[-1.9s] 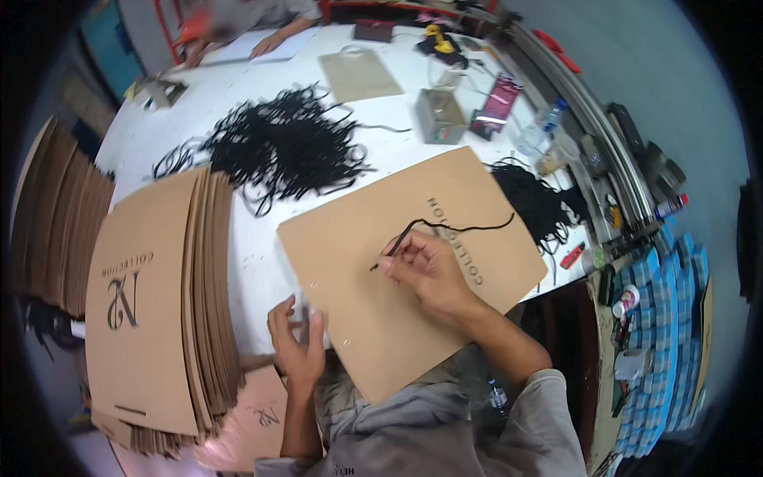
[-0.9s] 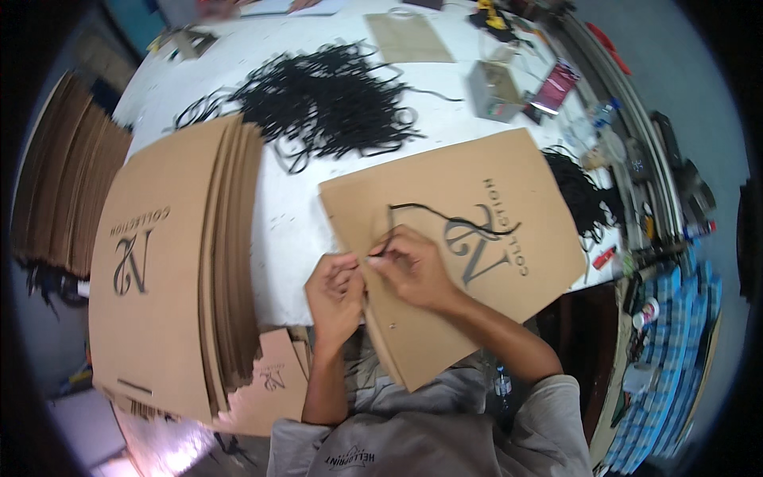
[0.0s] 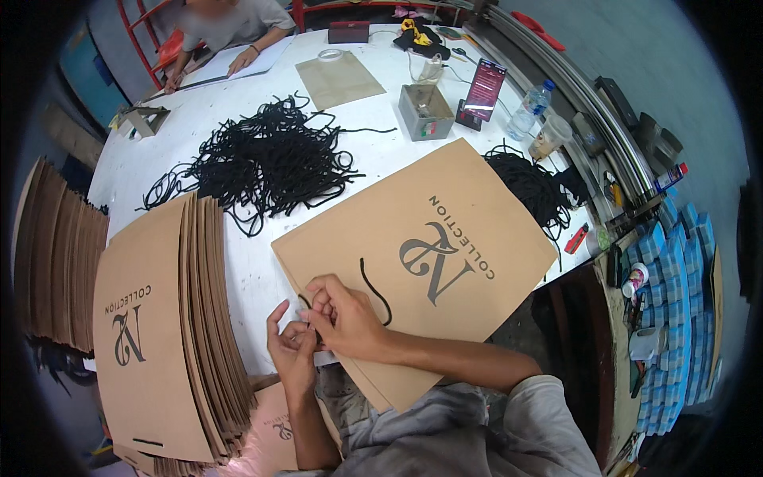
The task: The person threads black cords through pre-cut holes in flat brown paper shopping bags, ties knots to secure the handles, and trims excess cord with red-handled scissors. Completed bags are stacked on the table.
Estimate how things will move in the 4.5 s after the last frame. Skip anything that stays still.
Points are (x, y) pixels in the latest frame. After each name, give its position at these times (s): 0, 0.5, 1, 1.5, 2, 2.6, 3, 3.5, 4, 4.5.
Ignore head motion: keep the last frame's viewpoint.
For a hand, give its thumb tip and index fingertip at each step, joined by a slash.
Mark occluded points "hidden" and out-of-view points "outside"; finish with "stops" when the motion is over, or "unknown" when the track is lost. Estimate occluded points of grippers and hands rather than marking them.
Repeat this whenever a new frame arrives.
black cord: (376, 298) (382, 292) (377, 289) (368, 301) (349, 299) (357, 301) (346, 309) (343, 301) (337, 306) (330, 309)
left hand: (315, 322)/(287, 298) (302, 317)/(295, 308) (291, 324)/(295, 324) (320, 355)/(298, 341) (341, 354)/(335, 332) (335, 361)/(319, 338) (327, 374)/(314, 360) (339, 351)/(334, 344) (348, 350)/(352, 344) (316, 359)/(321, 356)
right hand: (307, 319)/(308, 310) (319, 311)/(317, 310) (322, 318)/(314, 313) (377, 257)/(390, 250) (378, 348)/(376, 342) (380, 332)/(378, 310) (355, 368)/(346, 350) (356, 345)/(352, 338) (360, 342)/(353, 337) (349, 361)/(344, 351)

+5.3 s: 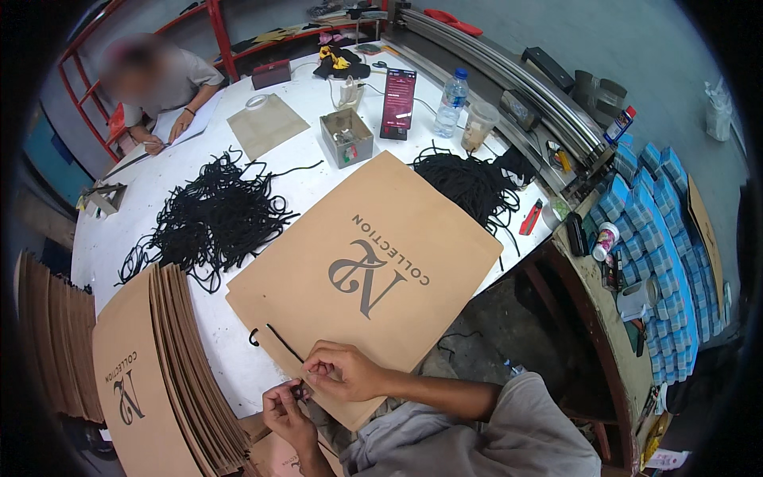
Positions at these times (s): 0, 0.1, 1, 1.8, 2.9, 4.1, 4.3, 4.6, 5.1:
brown paper bag: (361, 280) (361, 280) (366, 295) (361, 280) (354, 300) stops
black cord: (286, 345) (287, 343) (330, 418) stops
black cord: hidden hidden (517, 245) (511, 241) (472, 246) (347, 318) (350, 319) (328, 322) (344, 321)
left hand: (283, 387)/(290, 388) (279, 389)/(286, 391) (366, 434)/(372, 417) (358, 411)/(356, 384) (214, 320)/(211, 318) (253, 380)/(250, 377) (258, 382)/(254, 369) (267, 367)/(280, 348) (269, 370)/(256, 365)
right hand: (314, 380)/(309, 375) (314, 383)/(308, 376) (505, 259)/(512, 261) (503, 259)/(508, 268) (472, 257)/(469, 245) (298, 354)/(287, 341) (291, 369)/(282, 363) (292, 410)/(281, 413) (283, 368)/(280, 364)

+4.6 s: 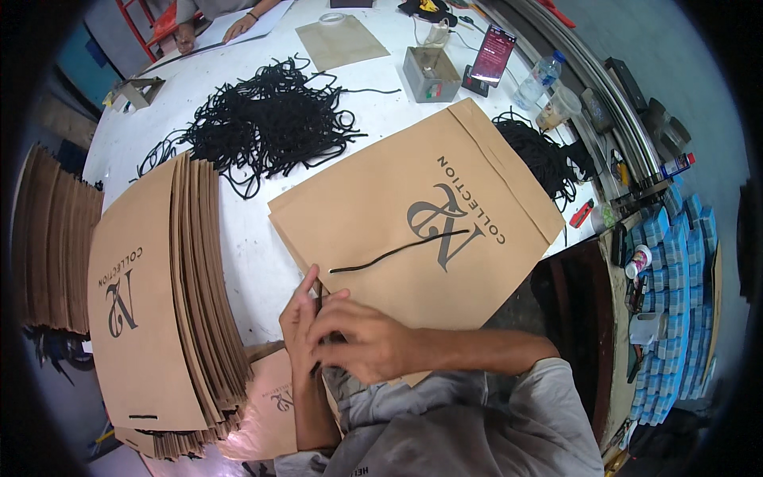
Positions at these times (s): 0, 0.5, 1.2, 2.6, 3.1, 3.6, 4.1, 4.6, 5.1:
black cord: (387, 254) (399, 258) (382, 246) (375, 251) (350, 270) (348, 273) (349, 271) (334, 272) (332, 273)
left hand: (300, 292)/(314, 273) (298, 296)/(285, 288) (284, 331)/(289, 332) (359, 327)/(337, 293) (309, 339)/(294, 320) (345, 360)/(321, 338) (355, 320)/(357, 295) (333, 327)/(328, 330) (347, 326)/(344, 318)
right hand: (327, 348)/(315, 352) (317, 296)/(314, 291) (315, 300)/(309, 288) (375, 317)/(371, 310) (362, 328)/(360, 314) (356, 341)/(349, 331) (365, 364)/(347, 361) (349, 316)/(339, 308) (355, 316)/(351, 316)

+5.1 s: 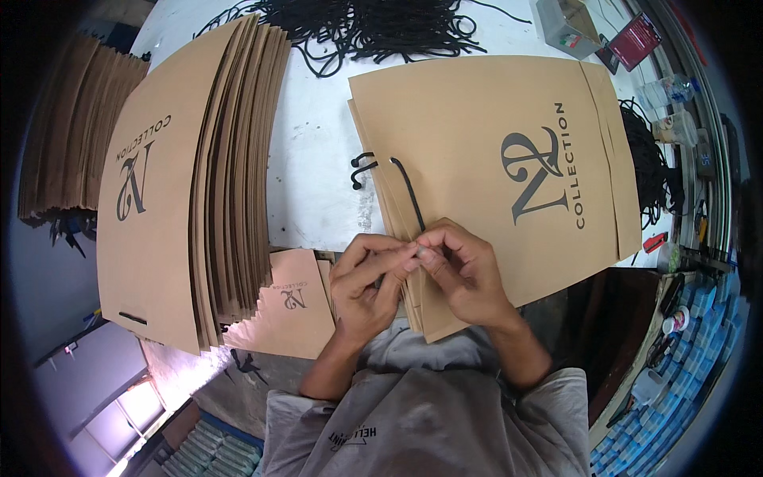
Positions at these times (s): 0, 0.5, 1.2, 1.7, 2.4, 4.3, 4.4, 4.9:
brown paper bag: (498, 185) (501, 185) (385, 190) (84, 205) (149, 220) (151, 212) stops
brown paper bag: hidden hidden (507, 172) (507, 172) (507, 172) (499, 207) (499, 208) (476, 205)
black cord: (410, 191) (402, 200) (223, 377) (99, 353) (140, 340) (132, 326) stops
black cord: hidden hidden hidden hidden hidden (469, 194) (470, 195) (443, 180)
left hand: (406, 260)/(406, 249) (360, 324)/(354, 313) (223, 378)/(206, 360) (111, 358)/(105, 358) (143, 339)/(140, 339) (401, 231)/(402, 203) (402, 231)/(402, 204) (383, 265)/(373, 220)
right hand: (420, 252)/(416, 250) (402, 283)/(396, 255) (620, 252)/(634, 227) (632, 207)/(638, 205) (637, 202)/(639, 200) (416, 223)/(421, 217) (416, 221)/(422, 215) (406, 240)/(395, 225)

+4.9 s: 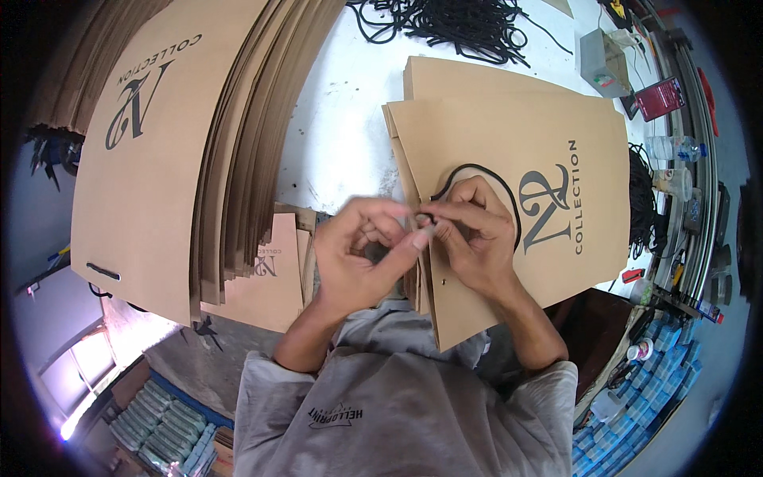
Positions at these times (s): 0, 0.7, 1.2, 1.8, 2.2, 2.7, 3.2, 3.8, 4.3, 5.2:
brown paper bag: (515, 205) (515, 205) (515, 205) (515, 205) (513, 194) (515, 189) stops
black cord: (483, 171) (503, 217) (524, 279) (452, 175) (490, 179) (484, 188) (484, 184) (446, 197) (437, 186) (443, 188)
left hand: (411, 240)/(409, 193) (396, 202)/(393, 197) (414, 201)/(422, 188) (348, 207)/(329, 189) (425, 251)/(409, 219) (418, 254)/(419, 214) (421, 253)/(420, 216) (383, 269)/(396, 252) (400, 250)/(389, 224) (378, 313)/(378, 318)
right hand: (428, 221)/(423, 204) (424, 203)/(419, 191) (432, 196)/(426, 195) (444, 233)/(453, 200) (508, 275)/(510, 270) (450, 253)/(454, 246) (447, 250)/(451, 239) (429, 275)/(427, 260) (422, 239)/(425, 230) (424, 242)/(419, 233)

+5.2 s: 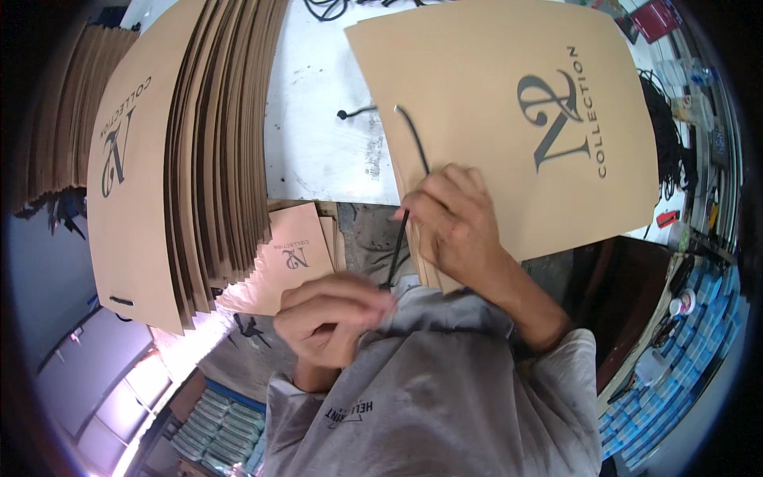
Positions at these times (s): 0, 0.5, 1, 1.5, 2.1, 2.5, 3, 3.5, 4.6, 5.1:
black cord: (418, 149) (439, 131) (439, 131) (439, 131) (436, 132) (414, 134) (422, 133) (425, 136) (422, 147) (419, 145)
left hand: (364, 299)/(366, 304) (324, 229)/(324, 228) (302, 230)/(321, 262) (296, 226)/(315, 256) (391, 196)/(382, 190) (400, 220)/(389, 205) (410, 218)/(401, 203) (414, 221)/(409, 207) (403, 235)/(404, 209) (384, 234)/(373, 221)
right hand: (419, 211)/(410, 203) (444, 225)/(447, 194) (444, 234)/(448, 215) (442, 242)/(445, 226) (445, 249)/(448, 236) (408, 209)/(398, 195) (431, 201)/(432, 201) (438, 199)/(441, 201) (431, 281)/(420, 267) (409, 213)/(407, 207)

